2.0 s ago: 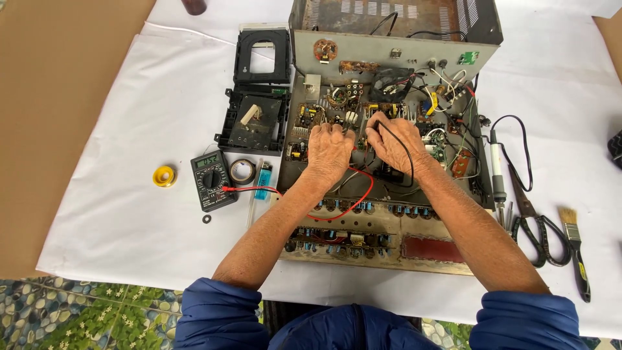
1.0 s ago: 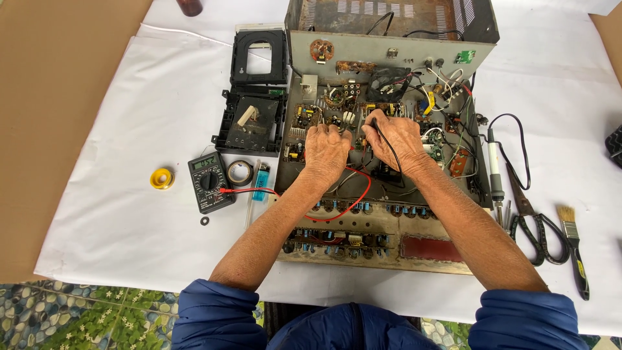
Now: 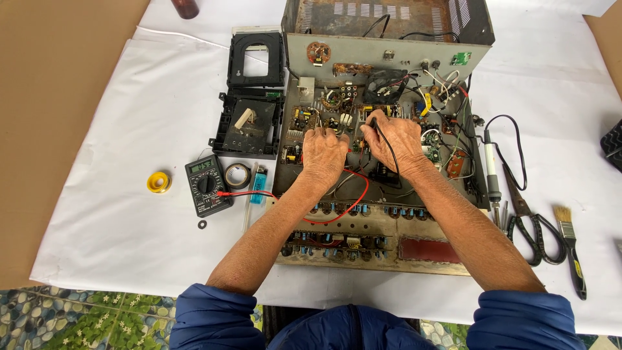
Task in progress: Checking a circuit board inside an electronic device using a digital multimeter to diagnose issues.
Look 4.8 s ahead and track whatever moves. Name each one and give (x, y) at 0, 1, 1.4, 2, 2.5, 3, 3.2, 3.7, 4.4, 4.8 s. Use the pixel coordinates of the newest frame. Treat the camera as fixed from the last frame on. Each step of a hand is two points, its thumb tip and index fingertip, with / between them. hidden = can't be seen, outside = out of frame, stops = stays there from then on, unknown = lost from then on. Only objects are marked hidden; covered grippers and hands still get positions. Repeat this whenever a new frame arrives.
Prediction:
right hand: (361, 126)/(373, 127) (367, 119)/(379, 113) (366, 124)/(379, 113) (361, 130)/(374, 112) (358, 127)/(375, 114) (359, 135)/(373, 122) (356, 139)/(370, 126) (356, 135)/(369, 128) (356, 130)/(372, 129) (365, 119)/(378, 114)

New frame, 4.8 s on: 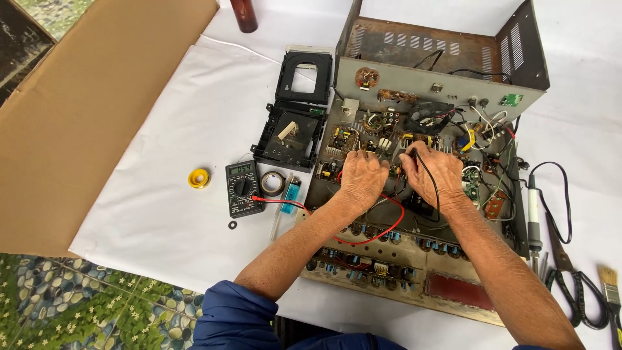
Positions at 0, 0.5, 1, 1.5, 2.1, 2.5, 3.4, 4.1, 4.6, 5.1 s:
red multimeter probe with lead: (382, 189) (384, 189) (386, 189) (388, 189) (387, 189) (386, 191) (387, 192) (386, 192) (387, 191) (388, 171)
left hand: (382, 168)/(380, 169) (383, 173)/(381, 169) (384, 175)/(382, 168) (381, 179)/(384, 169) (382, 178)/(384, 170) (381, 183)/(384, 169) (380, 184)/(384, 170) (382, 190)/(384, 169) (382, 182)/(386, 168) (378, 171)/(383, 162)
right hand: (407, 148)/(420, 145) (395, 161)/(412, 162) (398, 158)/(411, 157) (401, 157)/(412, 157) (401, 156)/(412, 158) (398, 160)/(411, 159) (394, 165)/(411, 156) (396, 158)/(410, 160) (403, 151)/(417, 154) (397, 161)/(413, 158)

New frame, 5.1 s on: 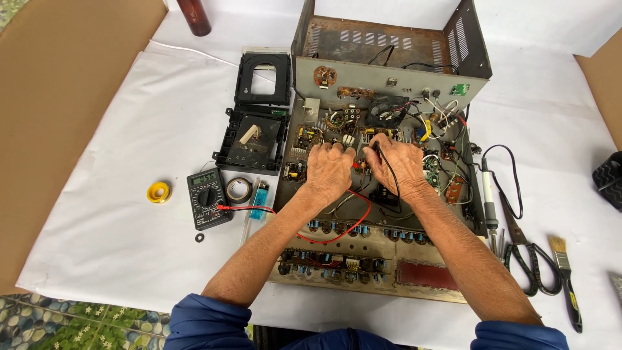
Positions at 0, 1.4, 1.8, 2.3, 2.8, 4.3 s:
black multimeter probe with lead: (376, 148) (376, 149) (376, 150) (375, 149) (376, 150) (388, 141)
left hand: (344, 168)/(349, 158) (351, 161)/(349, 148) (351, 164)/(349, 149) (351, 160)/(349, 149) stops
right hand: (361, 156)/(376, 152) (364, 151)/(375, 150) (364, 152)/(374, 150) (366, 153)/(374, 149) (365, 152)/(375, 149) (377, 144)/(383, 143)

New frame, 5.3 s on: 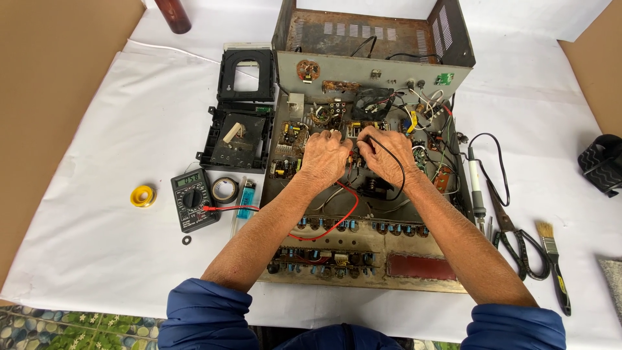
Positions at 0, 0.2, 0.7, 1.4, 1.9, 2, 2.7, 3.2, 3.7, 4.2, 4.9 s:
left hand: (341, 154)/(344, 148) (342, 158)/(344, 149) (343, 154)/(346, 148) (342, 155)/(346, 151) (340, 154)/(346, 150) (340, 154)/(346, 150) (341, 153)/(344, 151) (342, 151)/(343, 150) (349, 154)/(351, 154) (349, 161)/(352, 155) (353, 159)/(350, 158)

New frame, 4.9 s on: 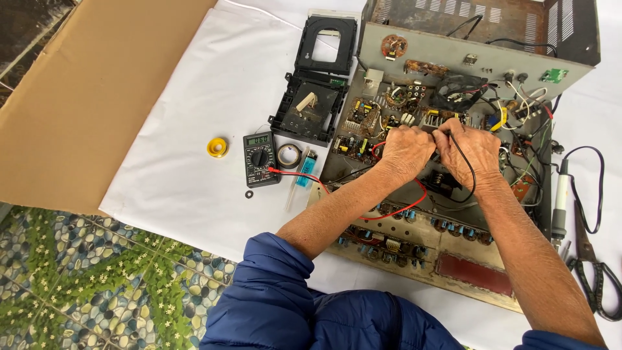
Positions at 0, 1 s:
left hand: (422, 148)/(418, 146) (410, 154)/(409, 150)

